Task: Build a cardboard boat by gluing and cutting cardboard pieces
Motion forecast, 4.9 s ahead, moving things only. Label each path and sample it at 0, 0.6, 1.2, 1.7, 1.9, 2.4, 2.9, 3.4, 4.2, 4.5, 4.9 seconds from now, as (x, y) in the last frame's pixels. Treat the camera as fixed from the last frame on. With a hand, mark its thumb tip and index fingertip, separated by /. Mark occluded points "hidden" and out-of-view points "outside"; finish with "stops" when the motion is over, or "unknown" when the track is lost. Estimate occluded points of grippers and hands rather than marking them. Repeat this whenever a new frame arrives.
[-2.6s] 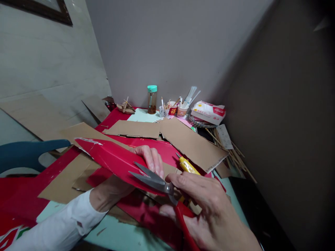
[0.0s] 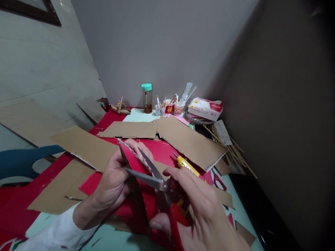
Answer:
cardboard boat hull: (137, 183) (139, 181) (141, 181) (144, 183) (144, 183) (145, 185) (147, 185) (147, 186) (149, 189) (150, 188) (147, 198)
large red-handled scissors: (165, 187) (162, 189) (163, 190) (165, 189) (165, 188) (162, 190) (164, 192) (164, 190) (165, 189) (165, 191) (197, 173)
left hand: (140, 148)/(140, 160) (142, 151)/(138, 164) (146, 153)/(140, 162) (145, 151)/(142, 162) (148, 158)/(142, 164) (151, 161)/(145, 168) (151, 162)/(146, 168) (151, 162)/(146, 172) (155, 167)/(151, 178) (156, 168)/(153, 176) (154, 172)/(157, 174)
right hand: (148, 210)/(162, 190) (146, 215)/(165, 209) (151, 207)/(160, 206) (156, 204)/(162, 200) (150, 212)/(159, 196) (158, 210)/(168, 212) (160, 208)/(165, 204) (163, 210)/(166, 203) (182, 201)/(173, 201) (164, 204)/(169, 206) (180, 176)/(186, 183)

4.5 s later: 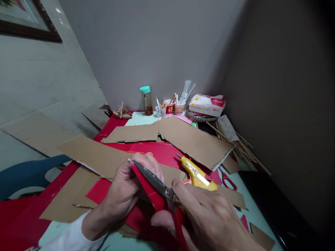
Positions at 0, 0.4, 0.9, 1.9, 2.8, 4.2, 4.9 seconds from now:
cardboard boat hull: (151, 193) (149, 203) (139, 207) (142, 202) (145, 188) (155, 146) (168, 148)
large red-handled scissors: (170, 195) (201, 174) (218, 140) (215, 144) stops
left hand: (156, 172)/(154, 180) (154, 176)/(157, 178) (148, 155)/(156, 150) (134, 144)/(140, 149) (123, 140)/(129, 156) (136, 138)/(131, 135) (144, 139)/(144, 143)
right hand: (169, 209)/(174, 210) (181, 179)/(190, 185) (222, 149)/(219, 141) (149, 204)/(158, 161) (166, 195)/(154, 178) (198, 150)/(195, 142) (207, 145)/(201, 148)

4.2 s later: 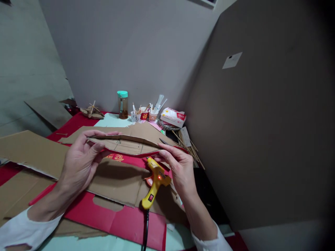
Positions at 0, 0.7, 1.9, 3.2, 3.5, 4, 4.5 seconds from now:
cardboard boat hull: (126, 146) (137, 148) (138, 184) (120, 202) (115, 210) (112, 192) (125, 194)
left hand: (110, 138)/(104, 135) (117, 140)/(116, 144) unknown
right hand: (159, 149)/(158, 144) (166, 147)/(162, 149) (169, 145)/(167, 146) (133, 171)/(135, 186) (134, 170)/(135, 182) (120, 187)/(121, 175) (129, 183)/(127, 169)

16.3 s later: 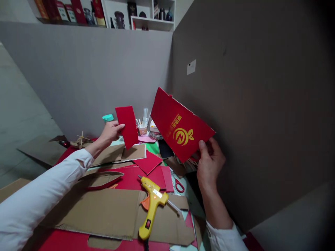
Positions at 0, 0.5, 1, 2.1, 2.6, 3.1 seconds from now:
large red-handled scissors: hidden hidden (161, 165) (164, 166) (162, 159) (131, 193)
large cardboard sheet with gold logo on its red side: (180, 125) (143, 151) (136, 160) stops
small red rectangular cardboard piece: (127, 126) (72, 148) hidden (46, 191) (42, 207) (4, 200)
left hand: (127, 125)/(127, 123) (72, 140)/(74, 137) unknown
right hand: (201, 141)/(202, 134) (171, 154)/(164, 149) (164, 174)/(162, 174) (170, 168)/(167, 163) (153, 160)/(158, 152) (122, 209)/(127, 191)

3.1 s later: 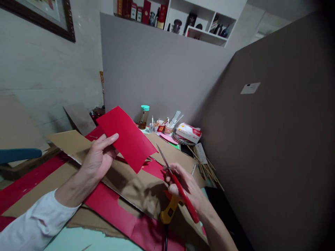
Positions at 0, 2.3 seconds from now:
large red-handled scissors: (173, 177) (162, 183)
small red rectangular cardboard piece: (127, 137) (132, 144)
left hand: (122, 136)/(117, 131) (144, 158)/(139, 157)
right hand: (166, 186)/(164, 175) (154, 199)/(153, 186)

